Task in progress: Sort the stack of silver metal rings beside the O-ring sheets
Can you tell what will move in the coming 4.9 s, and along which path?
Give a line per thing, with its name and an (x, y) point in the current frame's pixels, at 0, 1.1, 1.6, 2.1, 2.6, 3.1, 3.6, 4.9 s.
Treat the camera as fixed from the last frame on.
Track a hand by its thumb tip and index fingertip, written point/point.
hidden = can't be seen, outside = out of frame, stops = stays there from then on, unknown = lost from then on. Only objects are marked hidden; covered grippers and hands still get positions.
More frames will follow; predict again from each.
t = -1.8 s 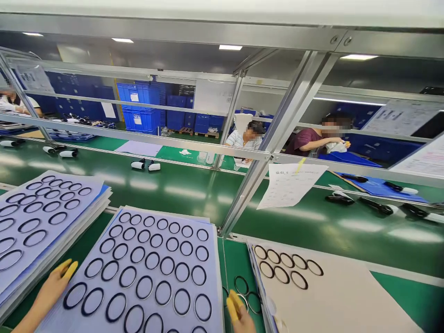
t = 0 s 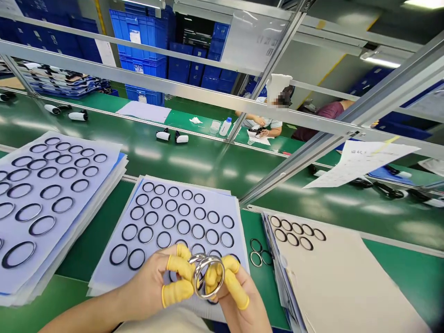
stack of silver metal rings: (208, 276) (205, 258) (219, 279) (215, 241) (202, 199) (214, 211) (212, 239) (202, 237)
left hand: (193, 287)/(196, 293) (184, 267)/(187, 235) (200, 265)/(206, 242) (195, 226)/(198, 218) (197, 199)/(195, 193) (191, 203)/(194, 204) (200, 248)/(199, 254) (187, 233)/(191, 223)
right hand: (227, 271)/(217, 275) (228, 258)/(219, 260) (241, 274)/(225, 273) (221, 244)/(209, 246) (200, 201)/(199, 199) (223, 213)/(217, 221) (225, 235)/(216, 243) (210, 246)/(200, 249)

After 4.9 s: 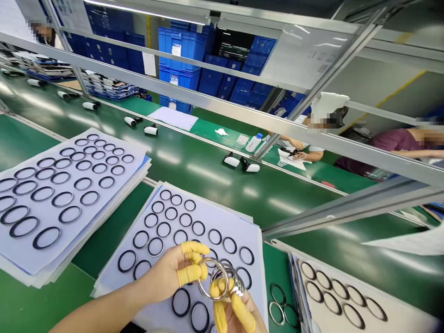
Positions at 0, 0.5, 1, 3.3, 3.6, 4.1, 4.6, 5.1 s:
stack of silver metal rings: (222, 279) (195, 204) (205, 209) (232, 309) outside outside outside outside
left hand: (205, 271)/(210, 256) (185, 205)/(184, 199) (173, 198)/(178, 201) (197, 254)/(196, 264) outside outside outside outside
right hand: (230, 294)/(217, 292) (191, 210)/(191, 207) (205, 211)/(201, 216) (242, 327)/(233, 308) outside outside outside outside

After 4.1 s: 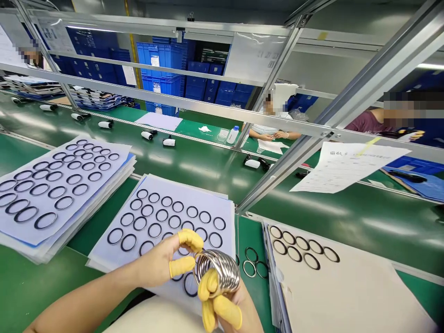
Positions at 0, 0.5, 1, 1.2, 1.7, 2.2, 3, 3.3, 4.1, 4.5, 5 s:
stack of silver metal rings: (217, 271) (199, 268) (203, 276) (208, 271) (214, 283) (225, 318) (234, 321) (235, 324) (242, 309) (243, 311) (257, 320)
left hand: (198, 260)/(203, 252) (201, 259)/(208, 266) (215, 273)/(223, 277) (212, 260)/(220, 267) (208, 274)/(223, 278) (216, 303)/(238, 310) (221, 301)/(243, 307) (231, 309)/(249, 312) (209, 286)/(214, 281) (235, 332)/outside outside
right hand: (217, 299)/(203, 287) (204, 311)/(197, 280) (194, 321)/(191, 310) (193, 321)/(186, 301) outside/(187, 294) outside/(188, 319) outside/(196, 316) outside/(189, 311) (218, 316)/(209, 303) outside/(194, 322) outside/(224, 277)

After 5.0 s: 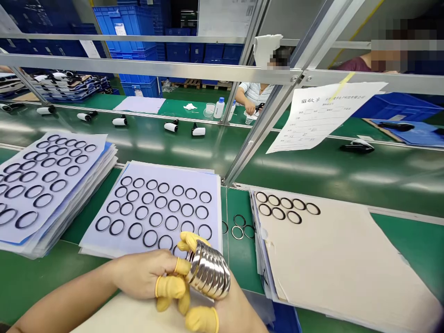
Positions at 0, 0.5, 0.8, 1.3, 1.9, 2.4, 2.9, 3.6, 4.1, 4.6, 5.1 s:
stack of silver metal rings: (209, 271) (209, 269) (208, 268) (202, 272) (198, 296) (190, 292) (189, 282) (199, 271) (194, 272) (200, 270) (197, 280)
left hand: (185, 286)/(192, 308) (183, 282)/(206, 299) (177, 288)/(207, 299) (186, 262)/(191, 292) (196, 297)/(190, 307) (184, 293)/(183, 309) (174, 271)/(187, 283) (174, 271)/(166, 282) (167, 309)/(177, 298) (170, 317)/(177, 307) (174, 281)/(185, 299)

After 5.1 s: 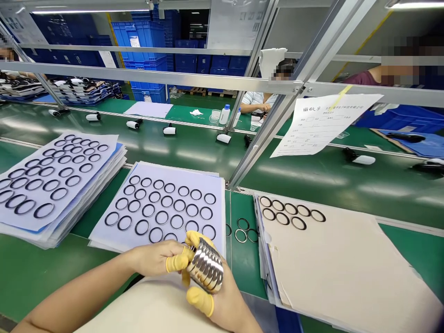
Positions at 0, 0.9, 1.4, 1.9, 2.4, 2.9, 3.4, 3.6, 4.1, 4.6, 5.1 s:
stack of silver metal rings: (205, 265) (199, 251) (204, 239) (208, 226) (211, 229) (204, 237) (204, 236) (203, 235) (204, 230) (217, 234) (223, 244)
left hand: (186, 262)/(193, 284) (195, 245)/(203, 251) (193, 235)/(193, 245) (193, 256)/(187, 255) (198, 224)/(203, 248) (208, 240)/(204, 247) (198, 231)/(203, 240) (199, 231)/(204, 235) (193, 226)/(192, 235) unknown
right hand: (192, 299)/(189, 237) (188, 277)/(181, 256) (190, 260)/(180, 256) (193, 255)/(184, 238) (205, 254)/(192, 222) (191, 267)/(195, 214) (204, 251)/(190, 258) (199, 257)/(184, 256) (197, 255)/(182, 246) (204, 278)/(187, 233) (218, 283)/(198, 219)

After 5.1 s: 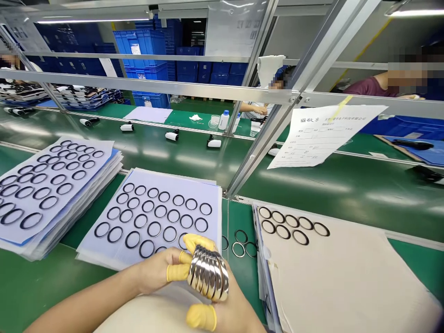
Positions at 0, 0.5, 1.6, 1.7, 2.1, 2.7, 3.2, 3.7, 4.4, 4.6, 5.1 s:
stack of silver metal rings: (208, 274) (211, 279) (170, 258) (170, 252) (165, 260) (120, 259) (115, 250) (142, 244) (142, 243) (147, 247) (152, 244)
left hand: (196, 273)/(199, 289) (205, 280)/(199, 288) (160, 260)/(149, 269) (156, 254)/(148, 271) (151, 247)/(151, 271) (122, 250)/(125, 260) (96, 263)/(100, 267) (129, 241)/(141, 262) (138, 231)/(144, 244) (136, 236)/(137, 249) (124, 256)/(143, 276)
right hand: (195, 332)/(183, 242) (204, 310)/(190, 250) (148, 296)/(159, 245) (145, 287)/(161, 233) (134, 295)/(169, 234) (77, 314)/(88, 263) (76, 284)/(109, 252) (109, 280)/(136, 221) (116, 283)/(116, 262) (122, 275)/(133, 260) (126, 280)/(140, 239)

